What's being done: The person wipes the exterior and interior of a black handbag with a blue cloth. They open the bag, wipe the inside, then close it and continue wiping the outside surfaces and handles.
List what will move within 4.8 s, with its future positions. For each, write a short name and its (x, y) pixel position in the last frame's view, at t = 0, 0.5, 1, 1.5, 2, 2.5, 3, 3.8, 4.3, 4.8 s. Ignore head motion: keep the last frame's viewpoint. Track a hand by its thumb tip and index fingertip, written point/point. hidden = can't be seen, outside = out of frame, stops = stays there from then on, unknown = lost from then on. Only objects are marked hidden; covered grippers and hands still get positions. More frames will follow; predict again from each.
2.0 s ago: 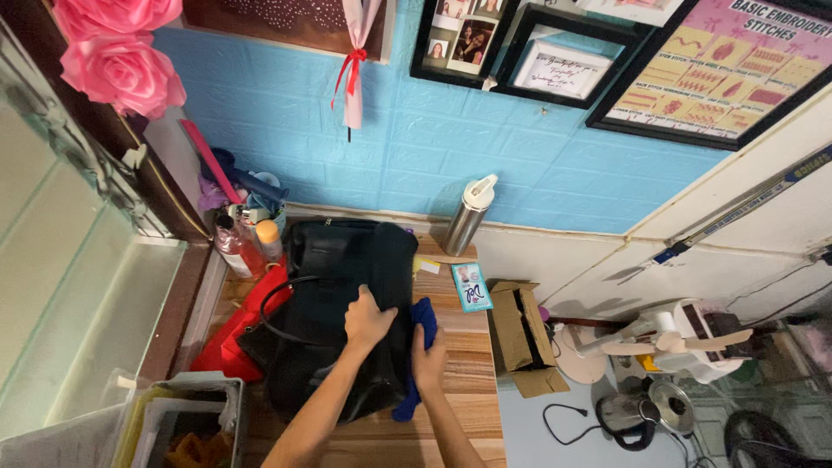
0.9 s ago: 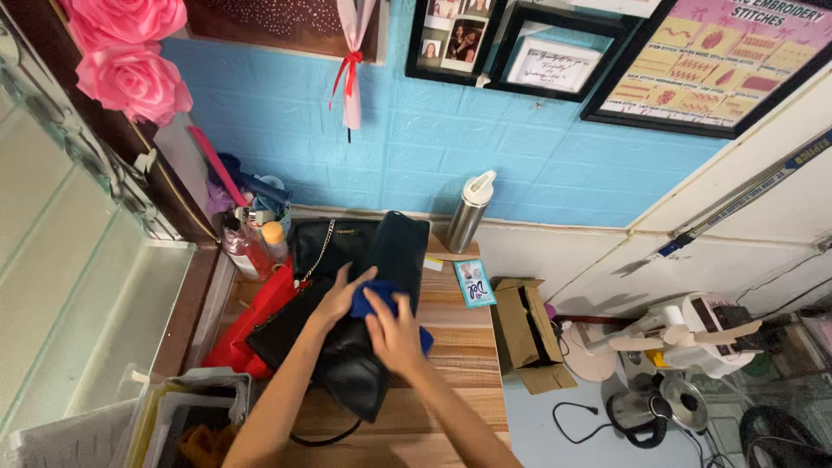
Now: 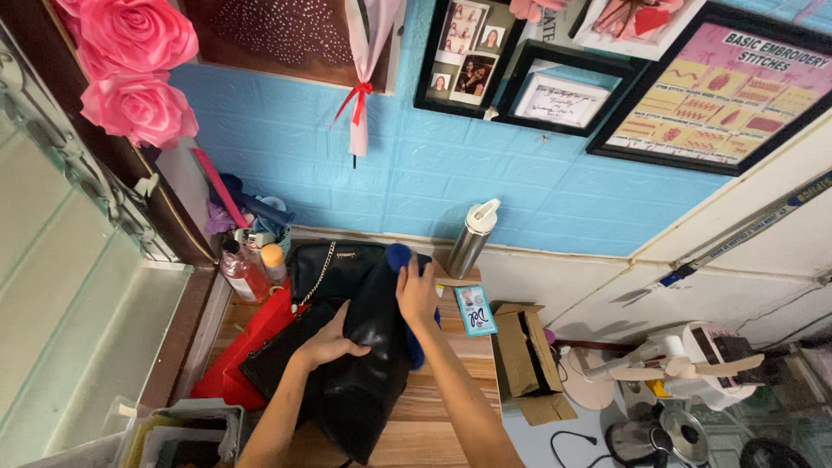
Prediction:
large black leather handbag: (368, 358) (376, 362) (367, 357) (366, 356) (364, 366) (366, 376) (366, 373) (364, 357) (366, 355) (360, 368)
blue cloth: (407, 289) (392, 293) (387, 312) (390, 303) (413, 313) (414, 298) (398, 314) (393, 342) (402, 381) (388, 345)
left hand: (365, 351)/(346, 300) (372, 326)/(358, 293) (371, 312)/(370, 290) (365, 319)/(368, 293) (366, 315)/(371, 291) (360, 319)/(368, 295) (361, 320)/(367, 296) (360, 304)/(366, 282) (360, 304)/(367, 284) (356, 314)/(363, 292)
right hand: (400, 268)/(410, 251) (368, 281)/(368, 264) (379, 312)/(383, 291) (376, 296)/(377, 278) (407, 316)/(420, 304) (417, 288)/(427, 278) (396, 297)/(400, 280) (390, 331)/(401, 316) (405, 364)/(413, 344) (389, 332)/(395, 317)

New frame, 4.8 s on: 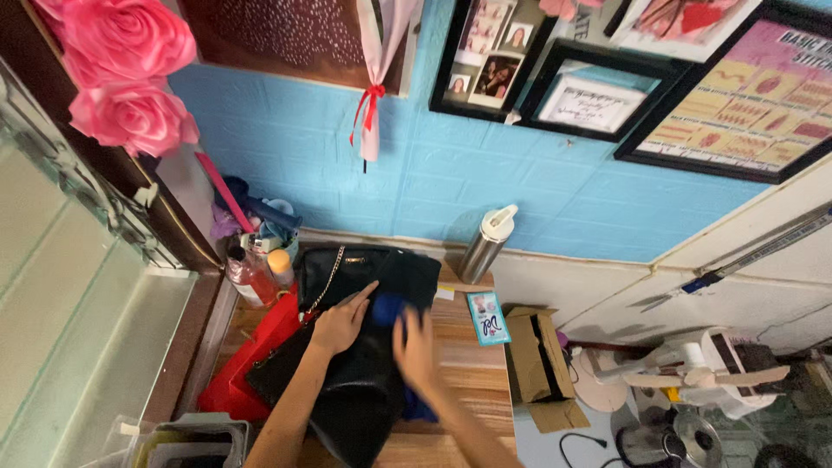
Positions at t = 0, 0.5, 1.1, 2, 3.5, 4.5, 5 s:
large black leather handbag: (370, 358) (373, 355) (406, 288) (413, 269) (442, 280) (446, 280) (452, 282)
blue cloth: (399, 335) (424, 348) (412, 370) (496, 290) (392, 330) (399, 311) (408, 275)
left hand: (366, 303)/(373, 281) (392, 316)/(354, 281) (394, 281)/(382, 264) (336, 266)/(304, 247) (388, 249)/(379, 234) (393, 250)/(387, 234) (382, 270)/(384, 244)
right hand: (400, 322)/(406, 307) (425, 337)/(438, 323) (434, 318)/(416, 301) (439, 251)/(463, 230) (400, 337)/(383, 305) (369, 308)/(348, 286) (409, 290)/(405, 254)

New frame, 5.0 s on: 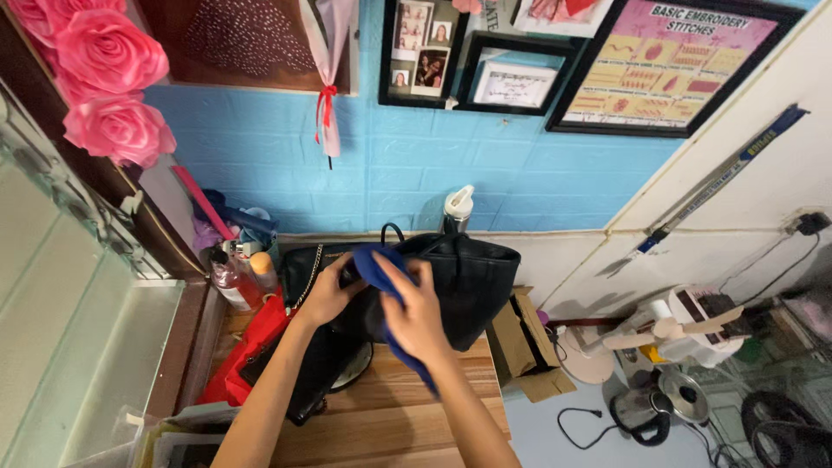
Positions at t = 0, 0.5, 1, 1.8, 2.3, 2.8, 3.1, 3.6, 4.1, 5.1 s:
large black leather handbag: (435, 289) (419, 293) (414, 297) (411, 286) (405, 280) (413, 290) (403, 293) (410, 283) (414, 301) (410, 288)
blue cloth: (387, 286) (448, 284) (419, 297) (429, 280) (457, 291) (468, 265) (430, 261) (474, 289) (481, 267) (428, 298)
left hand: (364, 285)/(363, 259) (358, 298)/(359, 279) (351, 310)/(352, 298) (413, 268)/(412, 253) (390, 289)/(378, 299) (422, 224)/(425, 226) (417, 217)/(418, 197) (360, 205)/(354, 197) (441, 240)/(424, 240) (426, 247)/(413, 267)
right hand: (391, 300)/(382, 265) (439, 289)/(447, 251) (435, 288)/(418, 244) (441, 278)/(424, 228) (455, 252)/(461, 227) (469, 235)/(467, 186) (443, 236)/(430, 177) (470, 253)/(476, 236) (484, 224)/(512, 182) (414, 296)/(421, 256)

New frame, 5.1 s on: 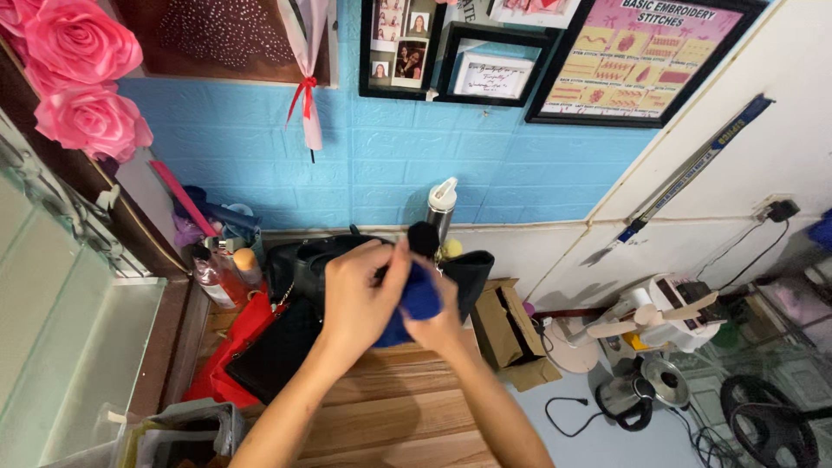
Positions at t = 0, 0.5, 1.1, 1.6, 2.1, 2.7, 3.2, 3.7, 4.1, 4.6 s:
large black leather handbag: (393, 289) (400, 287) (397, 292) (392, 284) (392, 287) (395, 307) (398, 302) (398, 304) (404, 303) (396, 310)
blue cloth: (413, 299) (422, 336) (415, 313) (410, 343) (455, 306) (413, 325) (377, 312) (488, 327) (406, 342) (460, 355)
left hand: (407, 247)/(395, 267) (395, 305)/(386, 271) (377, 303)/(384, 291) (437, 300)/(416, 273) (405, 360)/(420, 350) (363, 293)/(372, 301) (354, 286)/(375, 283) (358, 291)/(369, 299) (373, 297)/(388, 296) (348, 281)/(331, 279)
right hand: (399, 297)/(405, 257) (424, 344)/(415, 316) (427, 311)/(409, 283) (413, 343)/(401, 323) (457, 282)/(464, 263) (404, 328)/(396, 311) (368, 300)/(366, 276) (461, 315)/(466, 309) (389, 310)/(389, 293) (439, 317)/(449, 302)

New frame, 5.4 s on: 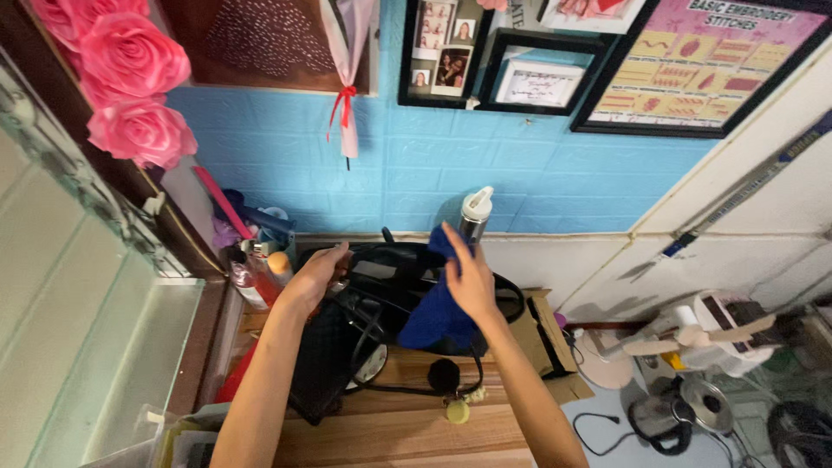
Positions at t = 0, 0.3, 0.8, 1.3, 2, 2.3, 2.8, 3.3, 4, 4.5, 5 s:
large black leather handbag: (410, 296) (408, 292) (421, 297) (422, 286) (420, 290) (426, 302) (419, 295) (418, 297) (414, 299) (423, 290) (424, 300)
blue cloth: (438, 302) (426, 300) (374, 314) (381, 280) (392, 293) (376, 296) (438, 349) (360, 326) (371, 329) (378, 334) (369, 327)
left hand: (345, 244)/(353, 258) (358, 266)/(358, 254) (352, 270)/(362, 257) (343, 225)/(337, 230) (311, 223)/(309, 230) (319, 216)/(318, 227) (303, 218)/(309, 234) (308, 221)/(320, 238) (276, 226)/(284, 240) (357, 276)/(351, 265) (341, 272)/(344, 265)
right hand: (452, 261)/(448, 226) (413, 273)/(407, 262) (362, 278)/(365, 265) (356, 233)/(356, 231) (372, 249)/(378, 249) (359, 266)/(365, 265) (406, 295)/(408, 277) (358, 265)/(365, 274) (359, 276)/(365, 283) (374, 273)/(373, 268) (350, 275)/(357, 270)

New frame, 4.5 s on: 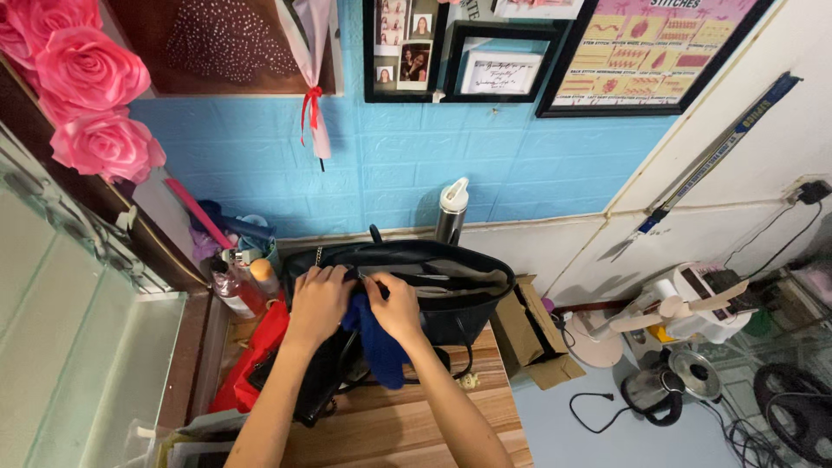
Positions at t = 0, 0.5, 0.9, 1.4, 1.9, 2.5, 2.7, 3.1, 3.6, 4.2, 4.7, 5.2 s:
blue cloth: (376, 341) (367, 334) (365, 342) (372, 322) (371, 332) (387, 351) (371, 347) (378, 361) (370, 342) (376, 349) (373, 352) (368, 346)
left hand: (350, 285)/(343, 275) (334, 282)/(336, 275) (322, 276)/(324, 278) (306, 254)/(294, 257) (318, 258)/(306, 269) (311, 262)/(298, 264) (350, 280)/(322, 278) (324, 273)/(329, 270) (338, 290)/(341, 275) (327, 270)/(345, 277) (345, 292)/(344, 270) (343, 300)/(336, 303)
right hand: (367, 281)/(366, 276) (343, 284)/(350, 279) (336, 280)/(342, 281) (357, 269)/(362, 272) (356, 272)/(362, 274) (370, 299)/(371, 290) (370, 298)/(368, 294) (368, 302)/(369, 282) (348, 296)/(343, 282) (355, 293)/(358, 280) (352, 305)/(355, 288) (340, 279)/(340, 294)

